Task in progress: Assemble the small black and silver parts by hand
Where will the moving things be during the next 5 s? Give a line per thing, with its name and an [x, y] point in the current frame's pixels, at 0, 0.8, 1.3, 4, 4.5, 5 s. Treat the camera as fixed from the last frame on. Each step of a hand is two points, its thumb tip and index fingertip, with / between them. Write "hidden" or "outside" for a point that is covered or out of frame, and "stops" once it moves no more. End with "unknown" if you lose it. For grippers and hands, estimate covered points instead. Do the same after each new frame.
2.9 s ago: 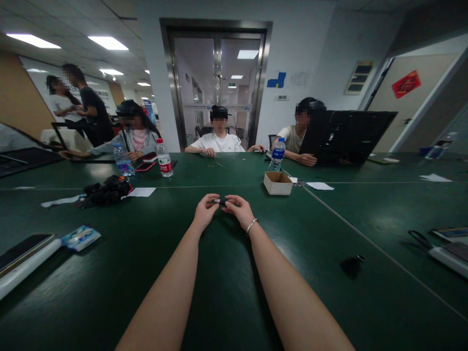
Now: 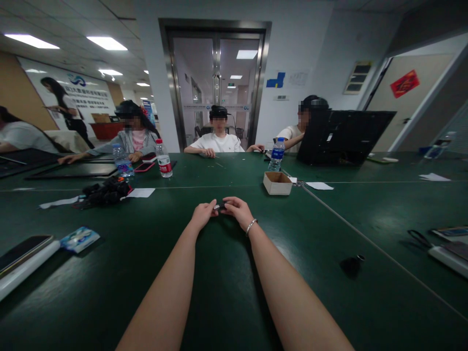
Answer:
black and silver connector: [219, 207] [220, 206] [219, 204] hidden hidden [10, 309]
black cone-shaped housing: [351, 265] [351, 265] [351, 265] [273, 223] [229, 210] [231, 205]
left hand: [218, 200]/[218, 210] [217, 201]/[218, 207] [219, 201]/[217, 198] unknown
right hand: [224, 205]/[224, 200] [224, 205]/[225, 200] [222, 204]/[223, 201] [267, 224]/[269, 222] [226, 214]/[228, 209] [223, 213]/[230, 204]

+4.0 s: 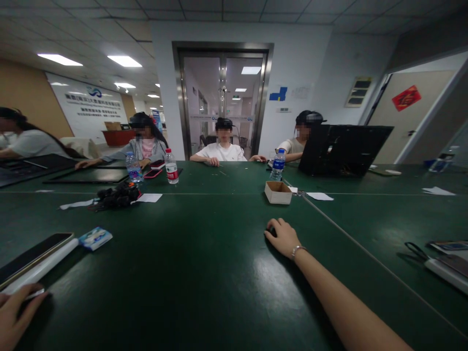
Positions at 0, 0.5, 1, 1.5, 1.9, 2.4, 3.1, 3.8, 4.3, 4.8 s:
black cone-shaped housing: [272, 230] [231, 216] [233, 212] [230, 213] [232, 214] [231, 216] [228, 214] [226, 212] stops
right hand: [267, 232]/[269, 229] [228, 220]/[230, 216] [225, 219]/[232, 211] [228, 218]/[229, 208] [228, 218]/[230, 211] [226, 220]/[227, 216] [222, 217]/[224, 213] [226, 210]/[226, 206] stops

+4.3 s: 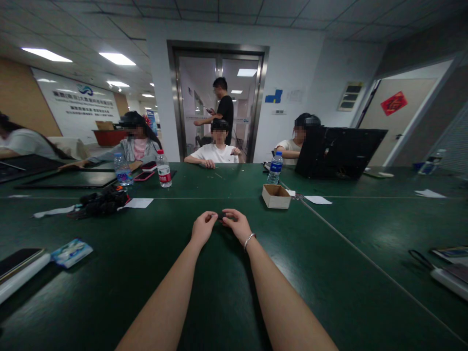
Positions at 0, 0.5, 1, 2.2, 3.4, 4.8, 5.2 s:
right hand: [222, 219]/[223, 211] [223, 220]/[223, 212] [222, 220]/[223, 212] [225, 209]/[225, 219] [224, 213]/[224, 214] stops

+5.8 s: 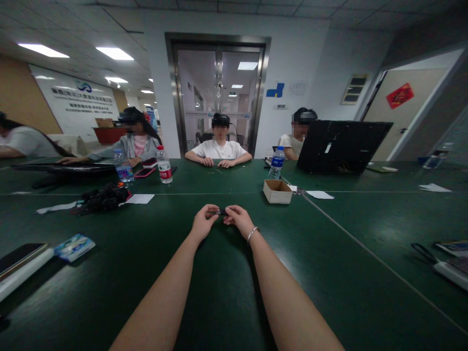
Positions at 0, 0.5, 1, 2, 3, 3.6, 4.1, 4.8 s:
left hand: [218, 216]/[218, 209] [219, 217]/[217, 206] [219, 215]/[219, 210] [220, 211]/[219, 211] [219, 211]/[219, 215] stops

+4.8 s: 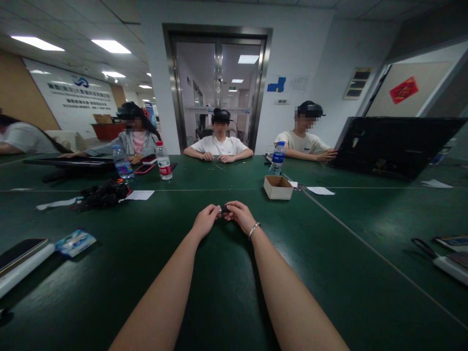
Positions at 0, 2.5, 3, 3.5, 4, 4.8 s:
black and silver connector: [4, 314] hidden [155, 240] [212, 216] stops
silver metal ring: [220, 213] [347, 251] hidden hidden hidden hidden
right hand: [226, 207]/[226, 206] [350, 245]/[344, 255] unknown

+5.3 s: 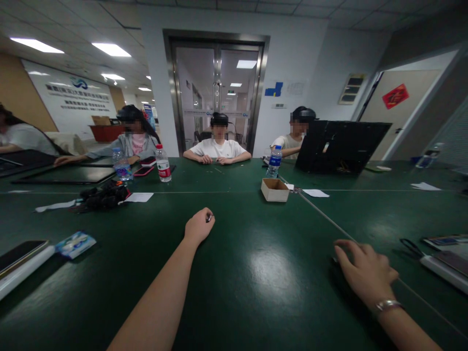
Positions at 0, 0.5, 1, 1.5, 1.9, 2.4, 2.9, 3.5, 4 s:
black and silver connector: [208, 217] [210, 209] [210, 212] [210, 212] [211, 212] [207, 210] [210, 211] [204, 205] [219, 211]
silver metal ring: hidden [316, 238] [328, 258] [342, 282] [356, 305] [361, 303] [367, 301] stops
left hand: [214, 218]/[212, 218] [214, 208]/[213, 209] [215, 208]/[214, 210] [216, 210]/[215, 211] [216, 210]/[215, 211] [212, 206]/[211, 208] [208, 203]/[207, 205] [206, 203]/[202, 201] [217, 211]/[217, 208]
right hand: [337, 246]/[334, 245] [230, 223]/[226, 223] [279, 216]/[281, 213] [306, 253]/[289, 245] [359, 296]/[351, 286] [316, 264]/[311, 257] [202, 219]/[210, 214] [210, 212]/[212, 210] [219, 216]/[221, 208]

